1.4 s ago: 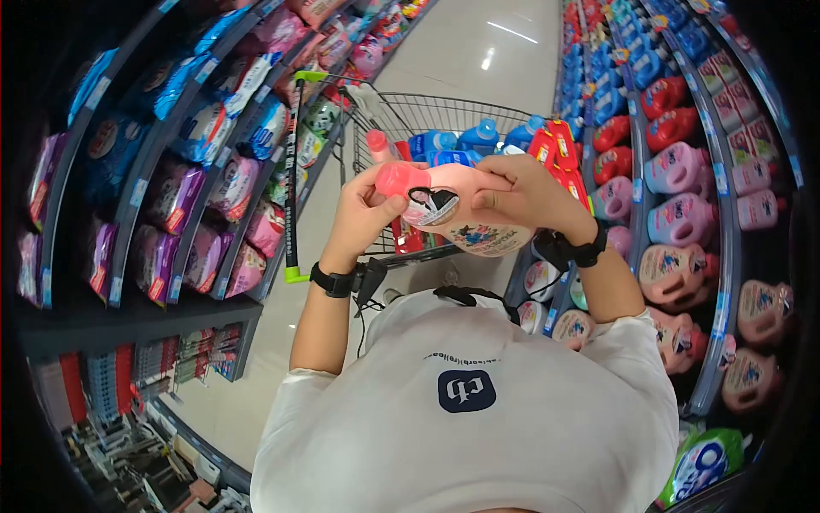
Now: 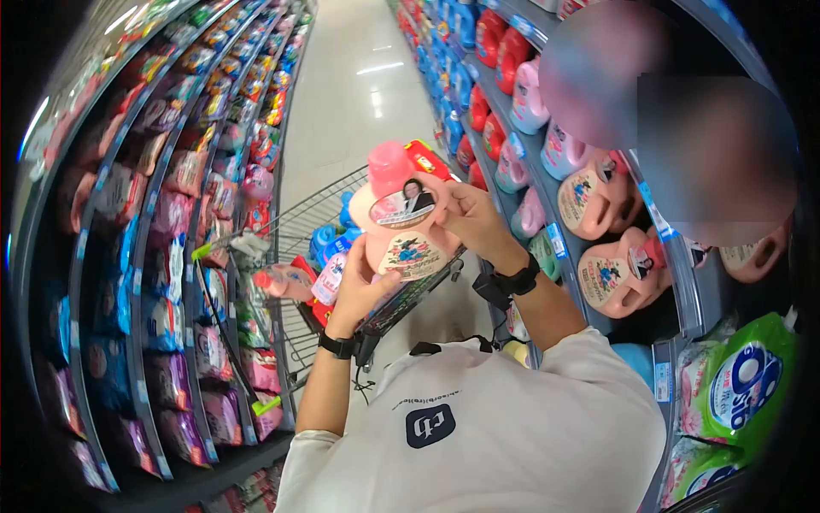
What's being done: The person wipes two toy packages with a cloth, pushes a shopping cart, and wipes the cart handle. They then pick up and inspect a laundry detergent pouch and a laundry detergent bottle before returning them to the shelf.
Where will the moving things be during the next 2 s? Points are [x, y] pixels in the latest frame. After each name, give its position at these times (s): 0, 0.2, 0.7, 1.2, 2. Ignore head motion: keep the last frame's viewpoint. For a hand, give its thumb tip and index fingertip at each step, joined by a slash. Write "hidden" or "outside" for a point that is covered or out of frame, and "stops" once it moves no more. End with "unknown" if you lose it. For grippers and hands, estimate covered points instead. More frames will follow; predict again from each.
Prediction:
peach laundry detergent bottle with pink cap: [405, 223] [438, 215] [599, 233] [720, 309] [768, 242]
left hand: [400, 276]/[378, 230] [432, 254]/[413, 217] [570, 262]/[580, 223] [706, 312]/[714, 290] [774, 234]/[771, 234]
right hand: [431, 216]/[424, 197] [478, 216]/[470, 195] [621, 259]/[628, 253] [745, 336]/[733, 329] [794, 267]/[786, 260]

